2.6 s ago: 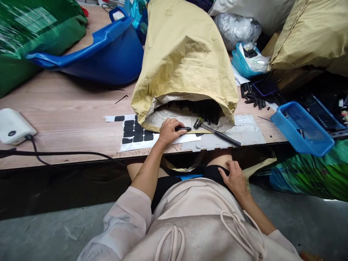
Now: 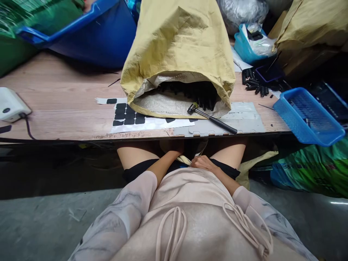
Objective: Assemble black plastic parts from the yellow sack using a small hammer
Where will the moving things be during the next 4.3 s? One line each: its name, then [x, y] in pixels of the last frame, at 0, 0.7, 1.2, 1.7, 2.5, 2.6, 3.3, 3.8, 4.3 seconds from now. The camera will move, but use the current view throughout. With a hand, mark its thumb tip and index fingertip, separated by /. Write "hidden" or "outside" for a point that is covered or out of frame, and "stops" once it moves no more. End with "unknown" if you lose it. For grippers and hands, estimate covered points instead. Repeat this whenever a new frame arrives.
yellow woven collecting sack: [186, 157] [188, 153] [190, 150] [189, 150] [188, 153] [185, 153] [182, 147] [190, 146] [178, 154]

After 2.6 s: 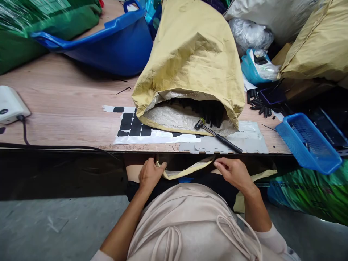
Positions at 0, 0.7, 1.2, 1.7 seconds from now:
yellow woven collecting sack: [188, 168] [185, 163] [193, 162] [179, 167]
left hand: [164, 164]/[156, 167] [187, 101]/[182, 106] [196, 169]/[194, 166] [176, 166]/[171, 170]
right hand: [217, 162]/[216, 161] [213, 137]/[212, 131] [201, 168]/[193, 163] [184, 171]/[179, 164]

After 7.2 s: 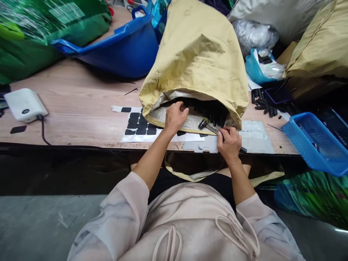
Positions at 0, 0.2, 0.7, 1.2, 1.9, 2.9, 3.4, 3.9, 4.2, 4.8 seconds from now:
small hammer: [222, 136] [221, 136] [220, 137] [219, 140] [213, 155] [223, 139] stops
black plastic part: hidden hidden [190, 129] [193, 137] [192, 137] [193, 137] [204, 174] hidden hidden hidden
left hand: [187, 109]/[185, 105] [189, 97]/[185, 100] [187, 129]/[186, 128] [194, 140]/[194, 136] [193, 140]/[194, 137] [194, 140]/[192, 137] [202, 172]/[202, 172] [190, 177]/[186, 175] [187, 178]/[184, 181] [186, 115]/[186, 112]
right hand: [220, 132]/[219, 129] [218, 133]/[217, 131] [216, 132]/[216, 132] [220, 140]/[216, 140] [211, 152]/[203, 142] [218, 134]/[217, 131] stops

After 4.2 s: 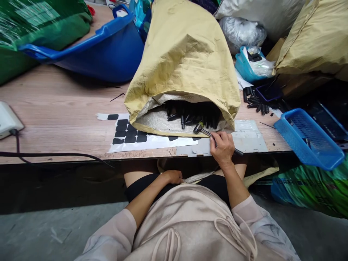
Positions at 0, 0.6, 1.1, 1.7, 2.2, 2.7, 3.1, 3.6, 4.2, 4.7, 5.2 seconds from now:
small hammer: [218, 140] [217, 139] [218, 140] [206, 151] [207, 152] [216, 142] stops
black plastic part: hidden [172, 115] [183, 135] [184, 139] [185, 139] [184, 141] [185, 140] [202, 176] hidden hidden hidden
black plastic part: [183, 122] [183, 122] [183, 122] [183, 122] [183, 122] [183, 122] [183, 122] [183, 122] [183, 122] [180, 119] [183, 140]
left hand: [183, 182]/[181, 185] [176, 118]/[177, 116] [184, 137]/[183, 134] [187, 143]/[186, 139] [187, 143]/[186, 139] [186, 143]/[184, 140] [184, 139]/[184, 139] [201, 176]/[200, 175] [196, 182]/[197, 181] [184, 121]/[180, 123] [186, 141]/[184, 139]
right hand: [211, 137]/[210, 132] [211, 138]/[209, 133] [211, 136]/[211, 133] [203, 149]/[197, 141] [204, 151]/[196, 142] [212, 140]/[207, 133] stops

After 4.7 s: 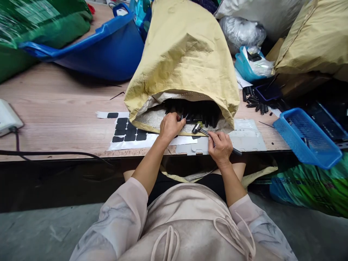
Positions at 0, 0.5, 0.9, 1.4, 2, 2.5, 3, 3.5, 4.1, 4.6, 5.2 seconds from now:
small hammer: [216, 139] [217, 139] [210, 146] [205, 150] [217, 141] [218, 141] [218, 141] [218, 141] [218, 142] [217, 143] [210, 151]
black plastic part: [180, 118] [183, 138] [182, 139] [181, 138] [182, 139] [181, 140] [188, 165] hidden hidden hidden hidden
black plastic part: hidden hidden hidden hidden hidden hidden hidden hidden [191, 116] [186, 139] [186, 139]
left hand: [184, 120]/[180, 121] [186, 140]/[184, 138] [185, 142]/[184, 138] [184, 140]/[184, 139] [184, 142]/[183, 138] [182, 141]/[181, 139] [190, 168]/[192, 163] [202, 169]/[201, 166] [192, 117]/[190, 116] [187, 142]/[186, 139] [187, 141]/[188, 139]
right hand: [210, 137]/[208, 131] [212, 136]/[208, 131] [207, 145]/[202, 135] [202, 148]/[193, 140] [214, 138]/[208, 133] [213, 139]/[209, 133] [212, 138]/[209, 133] [212, 139]/[209, 133] [212, 138]/[209, 133] [214, 139]/[209, 133] [207, 150]/[198, 142]

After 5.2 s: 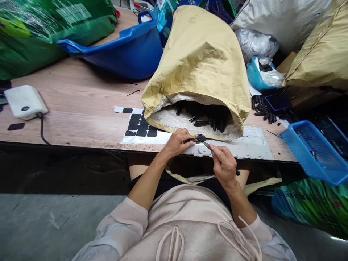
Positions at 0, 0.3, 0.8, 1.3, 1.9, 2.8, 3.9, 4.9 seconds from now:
small hammer: [217, 154] [216, 155] [224, 149] [225, 146] [225, 146] [225, 147] [213, 150] [225, 143]
black plastic part: [201, 123] [201, 123] [201, 123] [201, 123] [201, 123] [200, 126] [190, 136] [193, 138]
left hand: [194, 142]/[195, 140] [194, 142]/[196, 140] [193, 143]/[194, 140] [190, 143]/[192, 141] [192, 167]/[193, 162] [196, 128]/[197, 125] [191, 139]/[194, 138] [192, 141]/[192, 138]
right hand: [214, 153]/[207, 144] [213, 152]/[206, 144] [221, 146]/[216, 139] [219, 143]/[217, 138] [219, 142]/[217, 138] [219, 143]/[217, 138] [210, 147]/[202, 139] [219, 138]/[216, 135]

